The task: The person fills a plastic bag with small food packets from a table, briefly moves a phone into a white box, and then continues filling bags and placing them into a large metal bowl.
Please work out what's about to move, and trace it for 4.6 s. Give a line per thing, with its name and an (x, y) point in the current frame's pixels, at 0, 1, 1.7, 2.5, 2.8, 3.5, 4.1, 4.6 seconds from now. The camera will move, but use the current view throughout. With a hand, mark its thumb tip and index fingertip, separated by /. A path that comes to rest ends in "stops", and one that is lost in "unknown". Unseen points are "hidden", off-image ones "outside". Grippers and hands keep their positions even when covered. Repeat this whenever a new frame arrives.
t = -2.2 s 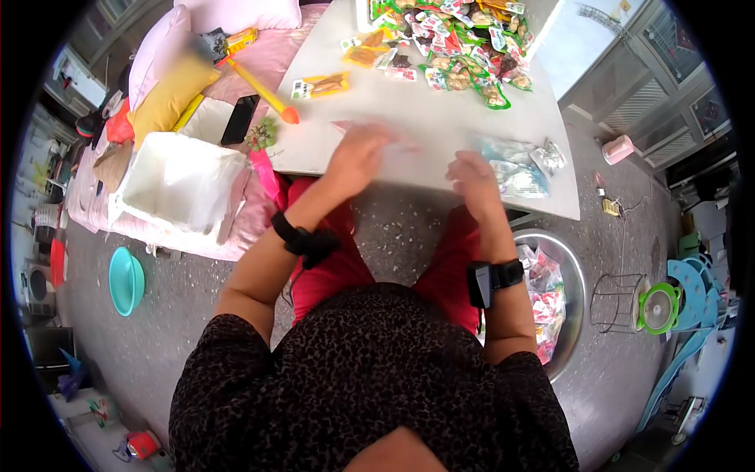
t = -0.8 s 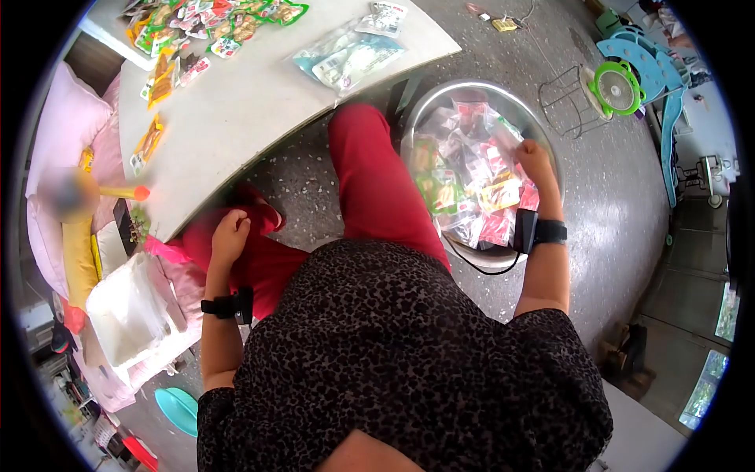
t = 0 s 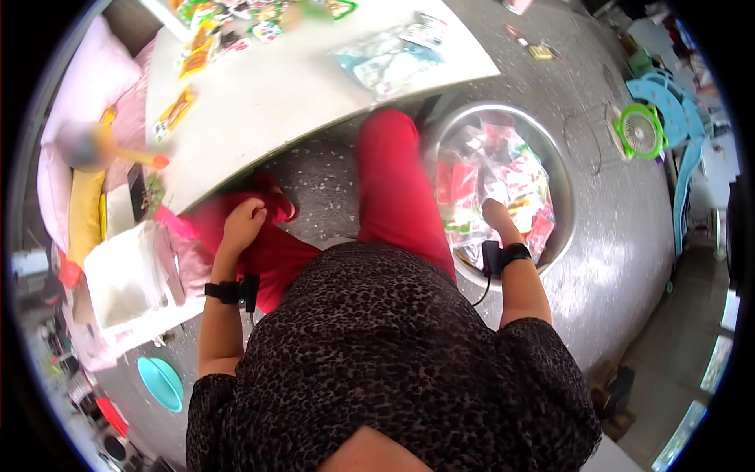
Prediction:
clear plastic zip bag: hidden hidden (159, 277) (117, 257) (182, 188) (231, 132) (210, 128) (213, 120)
left hand: (263, 210)/(261, 206) (118, 251)/(114, 251) (144, 276)/(145, 278) (104, 250)/(106, 249) (147, 172)/(163, 143) (193, 141)/(185, 140) (246, 124)/(248, 126) (243, 123)/(242, 123)
right hand: (485, 209)/(485, 210) (367, 137)/(363, 129) unknown

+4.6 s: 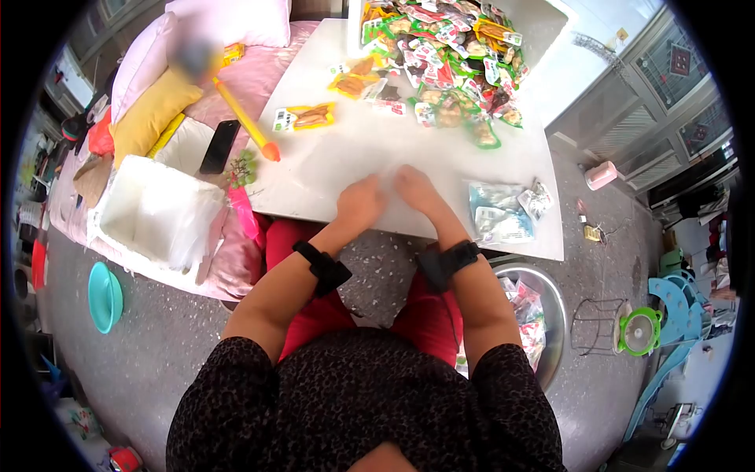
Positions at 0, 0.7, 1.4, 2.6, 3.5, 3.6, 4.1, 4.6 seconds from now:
clear plastic zip bag: (352, 165) (350, 162) (351, 165) (361, 178) (363, 175) (363, 173) (362, 162) (361, 162)
green snack packet: (483, 131) (479, 133) (437, 180) (411, 192) (381, 176) (377, 171) (375, 160) (376, 159)
left hand: (377, 192)/(374, 189) (376, 193)/(376, 189) (383, 195)/(381, 190) (393, 204)/(400, 192) (405, 213)/(409, 208) (402, 207)/(408, 199) (390, 202)/(390, 195) (391, 202)/(387, 201)
right hand: (398, 178)/(400, 178) (479, 134)/(490, 136) (437, 188)/(446, 176) (427, 202)/(422, 198) (401, 203)/(400, 201) (398, 201)/(395, 196) (450, 140)/(452, 138) (421, 118)/(433, 111)

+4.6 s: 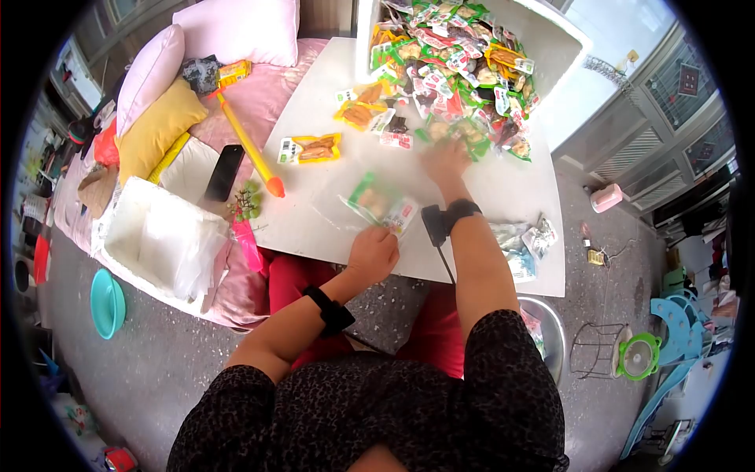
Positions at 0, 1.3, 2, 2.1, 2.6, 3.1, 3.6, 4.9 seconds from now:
clear plastic zip bag: (366, 204) (363, 209) (366, 218) (364, 219) (364, 216) (367, 209) (366, 212) (368, 235)
green snack packet: (381, 203) (378, 206) (377, 208) (376, 207) (378, 204) (379, 198) (377, 200) (380, 221)
green snack packet: (446, 136) (448, 233) (395, 237) (386, 233) (367, 228) (366, 225) (365, 225) (363, 245)
green snack packet: hidden hidden hidden hidden hidden hidden (475, 133) (415, 264)
left hand: (395, 247)/(390, 245) (392, 244)/(391, 239) (402, 258)/(402, 254) (398, 260)/(398, 258) (397, 257)/(401, 248) (393, 257)/(392, 250) (392, 258)/(391, 248) (400, 275)/(405, 265)
right hand: (428, 154)/(441, 146) (465, 237)/(466, 238) (414, 235)/(412, 232) (415, 241)/(413, 238) (411, 244)/(408, 242) (476, 156)/(484, 148) (473, 142)/(478, 140) (436, 254)/(423, 254)

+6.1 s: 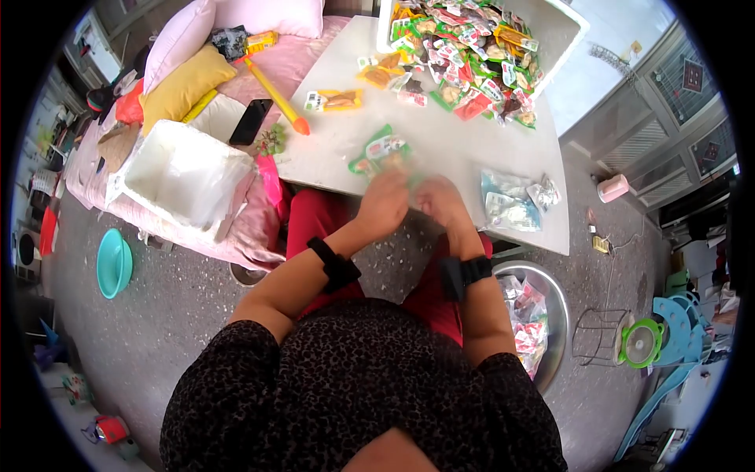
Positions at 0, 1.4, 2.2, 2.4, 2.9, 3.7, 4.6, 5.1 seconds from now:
clear plastic zip bag: (383, 160) (407, 148) (495, 285) (538, 306) (511, 372) (515, 312) hidden hidden
clear plastic zip bag: hidden hidden hidden hidden hidden hidden (218, 200) (237, 149)
left hand: (404, 201)/(406, 192) (384, 125)/(382, 119) (431, 234)/(435, 234) (393, 247)/(393, 248) (369, 252)/(368, 254) (369, 251)/(370, 249) (200, 191)/(198, 193) (243, 154)/(245, 158)
right hand: (421, 186)/(419, 186) (460, 137)/(460, 135) (520, 293)/(520, 288) (554, 324)/(553, 323) (522, 384)/(522, 385) (531, 306)/(530, 303) (461, 248)/(462, 241) (459, 240)/(460, 234)

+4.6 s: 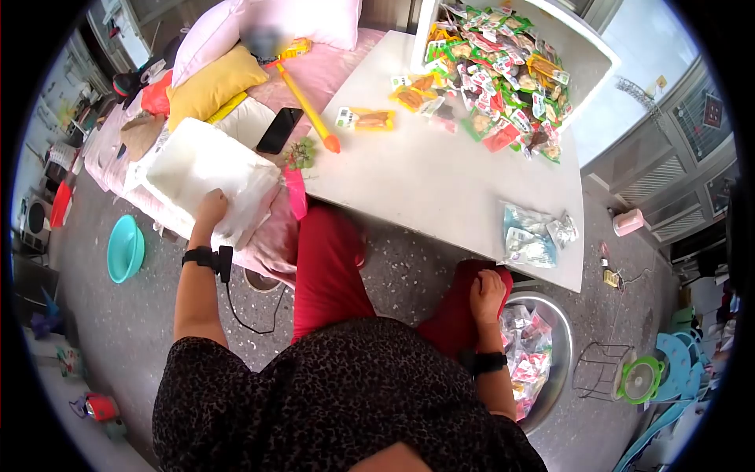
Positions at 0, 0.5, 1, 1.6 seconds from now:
clear plastic zip bag: (242, 206) (268, 164) (454, 242) (413, 200)
left hand: (224, 196)/(221, 198) (274, 170)/(276, 174) (419, 189)/(438, 191) (397, 187)/(392, 175)
right hand: (478, 280)/(481, 274) (478, 274)/(480, 268) (482, 249)/(474, 232) (437, 198)/(435, 202)

